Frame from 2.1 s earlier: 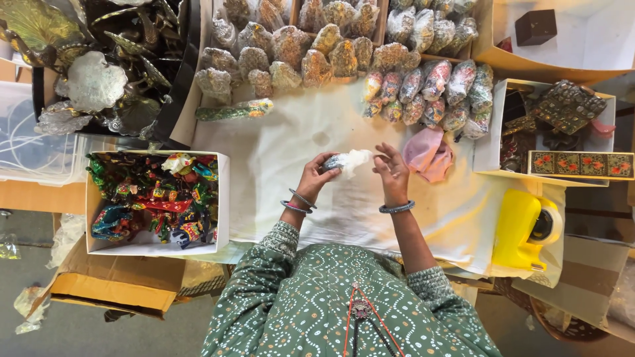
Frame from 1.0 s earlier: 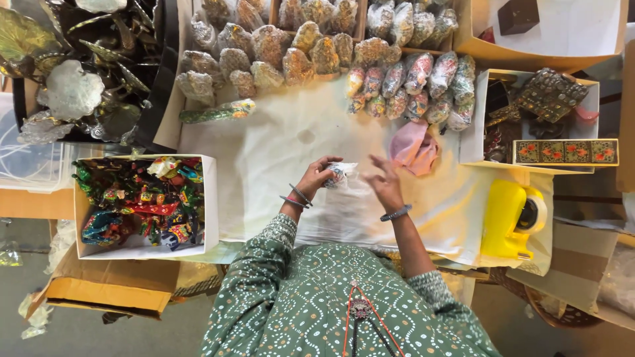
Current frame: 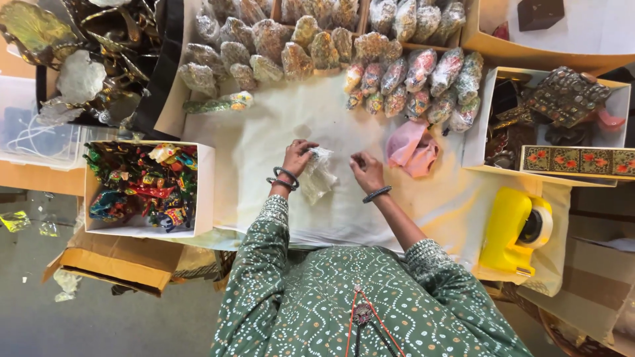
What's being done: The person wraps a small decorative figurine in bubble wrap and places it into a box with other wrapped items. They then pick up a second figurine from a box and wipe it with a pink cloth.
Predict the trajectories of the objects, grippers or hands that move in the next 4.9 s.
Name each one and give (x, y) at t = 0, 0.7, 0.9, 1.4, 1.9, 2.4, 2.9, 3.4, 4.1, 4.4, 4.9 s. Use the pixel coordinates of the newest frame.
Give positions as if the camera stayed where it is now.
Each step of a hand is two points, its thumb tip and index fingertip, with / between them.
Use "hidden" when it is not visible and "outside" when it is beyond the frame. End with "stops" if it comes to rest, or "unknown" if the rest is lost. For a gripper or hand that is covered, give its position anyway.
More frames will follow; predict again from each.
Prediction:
small painted teal figurine: (313, 156) (320, 154) (320, 155) (319, 167) (319, 167) (319, 173) (326, 165) (375, 151) (332, 171) (363, 141) (328, 167)
clear bubble wrap sheet: (317, 176) (318, 175) (318, 174) (315, 178) (313, 185) (303, 188) (306, 181) (318, 174) stops
left hand: (310, 153)/(315, 143) (315, 151)/(318, 143) (315, 150)/(317, 142) (315, 159)/(306, 146) (304, 166)/(301, 160) (301, 168)/(305, 165) (302, 158)/(303, 160) (306, 158)/(291, 153) (327, 197)/(317, 166) (322, 201)/(314, 166) (319, 196)/(310, 163)
right hand: (351, 160)/(353, 157) (329, 162)/(337, 149) (337, 159)/(336, 149) (331, 185)/(338, 175) (333, 185)/(339, 184) (320, 190)/(319, 186) (329, 178)/(332, 156) (382, 151)/(379, 154) (341, 178)/(338, 175) (361, 147)/(363, 145) (330, 177)/(332, 162)

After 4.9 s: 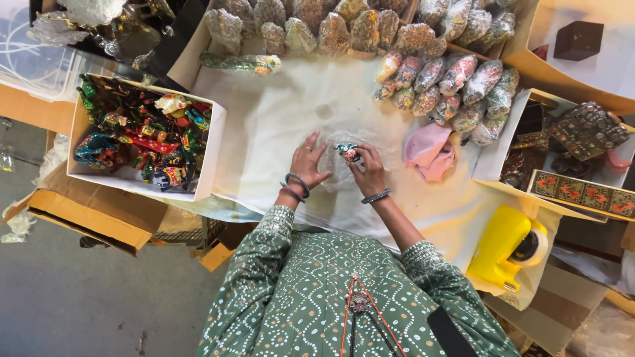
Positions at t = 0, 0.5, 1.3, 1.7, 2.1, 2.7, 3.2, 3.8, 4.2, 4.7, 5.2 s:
small painted teal figurine: (348, 153) (345, 152) (340, 144) (340, 144) (340, 144) (343, 141) (343, 140) (335, 141) stops
clear bubble wrap sheet: (344, 161) (336, 161) (330, 146) (336, 148) (330, 146) (341, 150) (343, 149) (322, 138) (323, 136) (329, 131) (325, 128)
left hand: (331, 180)/(328, 144) (320, 170)/(309, 156) (318, 141)/(309, 128) (312, 138)/(315, 132) (304, 138)/(309, 124) (339, 150)/(344, 117) (338, 150)/(337, 134) (333, 172)/(331, 157) (320, 166)/(322, 162) (330, 137)/(330, 134) (334, 165)/(336, 144)
right hand: (349, 163)/(355, 148) (352, 160)/(350, 145) (347, 156)/(346, 136) (354, 135)/(352, 114) (357, 146)/(355, 141) (350, 151)/(351, 141) (355, 145)/(354, 140) (339, 151)/(336, 132) (340, 160)/(340, 135) (347, 147)/(344, 137) (346, 137)/(348, 133)

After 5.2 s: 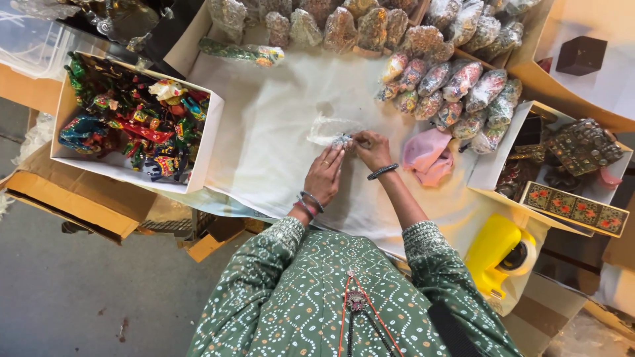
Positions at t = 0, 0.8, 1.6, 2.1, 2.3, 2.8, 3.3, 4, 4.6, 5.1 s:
small painted teal figurine: (343, 143) (339, 143) (336, 159) (340, 164) (345, 164) (350, 171) (351, 172) (364, 169) (362, 164) (366, 167)
clear bubble wrap sheet: (334, 134) (336, 131) (339, 156) (341, 169) (345, 170) (352, 175) (351, 179) (367, 178) stops
left hand: (339, 170)/(342, 150) (335, 145)/(333, 142) (341, 168)/(337, 147) (339, 160)/(342, 147) (343, 162)/(348, 149) (342, 160)/(356, 156) (346, 161)/(356, 152) (355, 163)/(368, 164) (355, 162)/(363, 148) (367, 166)/(367, 151)
right hand: (351, 142)/(354, 138) (348, 145)/(349, 146) (351, 156)/(348, 140) (355, 166)/(353, 155) (362, 161)/(358, 156) (371, 161)/(370, 155) (368, 176)/(364, 167) (373, 168)/(383, 164) (382, 171)/(384, 161) (378, 177)/(381, 169)

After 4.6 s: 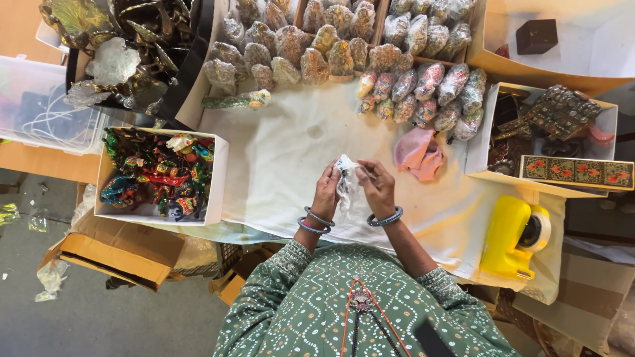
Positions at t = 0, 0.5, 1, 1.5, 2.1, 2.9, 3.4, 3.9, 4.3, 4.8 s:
left hand: (336, 169)/(342, 157) (346, 172)/(347, 160) (351, 173)/(353, 165) (351, 176)/(354, 173) (349, 172)/(348, 171) (338, 167)/(340, 166) (338, 164)/(341, 155) stops
right hand: (358, 171)/(359, 162) (356, 178)/(356, 169) (363, 176)/(360, 168) (362, 170)/(360, 164) (357, 166)/(355, 162) (350, 179)/(345, 173) (355, 173)/(353, 166) (359, 169)/(355, 167) (360, 170)/(352, 165) (345, 177)/(354, 165)

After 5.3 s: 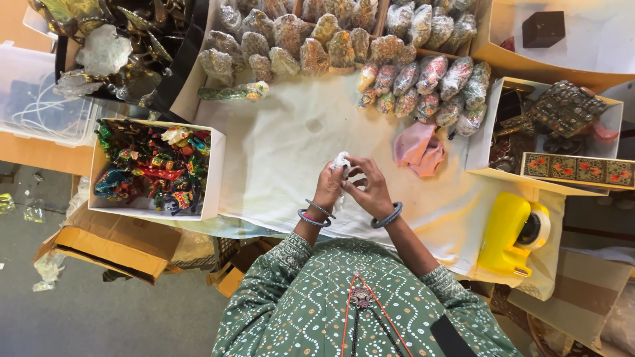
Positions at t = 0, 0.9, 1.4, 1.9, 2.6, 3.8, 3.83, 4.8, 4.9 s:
right hand: (343, 184)/(345, 157) (355, 171)/(363, 154) (348, 174)/(351, 163) (351, 170)/(354, 166) (345, 176)/(352, 162) (350, 177)/(348, 168) (350, 176)/(348, 168) (343, 178)/(347, 173) (343, 180)/(343, 174)

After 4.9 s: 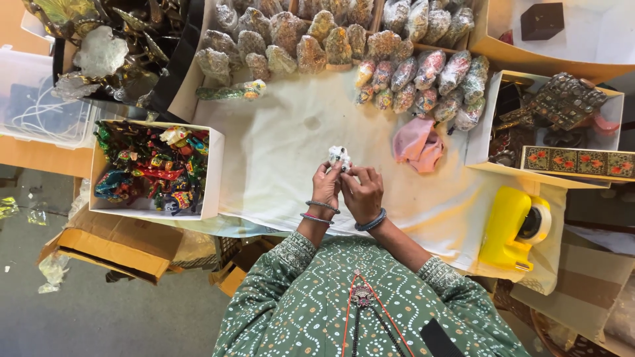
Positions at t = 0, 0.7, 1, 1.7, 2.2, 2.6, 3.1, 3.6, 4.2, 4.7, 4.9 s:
clear bubble wrap sheet: (339, 160) (342, 161) (343, 162) (344, 163) (353, 165) (351, 167) (356, 166) (352, 164) (348, 169) (349, 171) (341, 161)
left hand: (339, 162)/(337, 158) (339, 161)/(342, 163) (339, 163)/(344, 165) (342, 163)/(345, 161) (345, 167)/(347, 162) (343, 166)/(344, 163) (349, 169)/(348, 161) (354, 169)/(351, 159) (344, 160)/(339, 156) (342, 156)/(330, 156) (343, 156)/(331, 156)
right hand: (343, 179)/(343, 174) (351, 177)/(352, 169) (353, 175)/(351, 171) (353, 174)/(352, 169) (357, 174)/(361, 164) (356, 175)/(358, 166) (356, 175)/(360, 155) (357, 171)/(355, 160) (368, 174)/(372, 161) (370, 172)/(373, 167) (349, 172)/(350, 167)

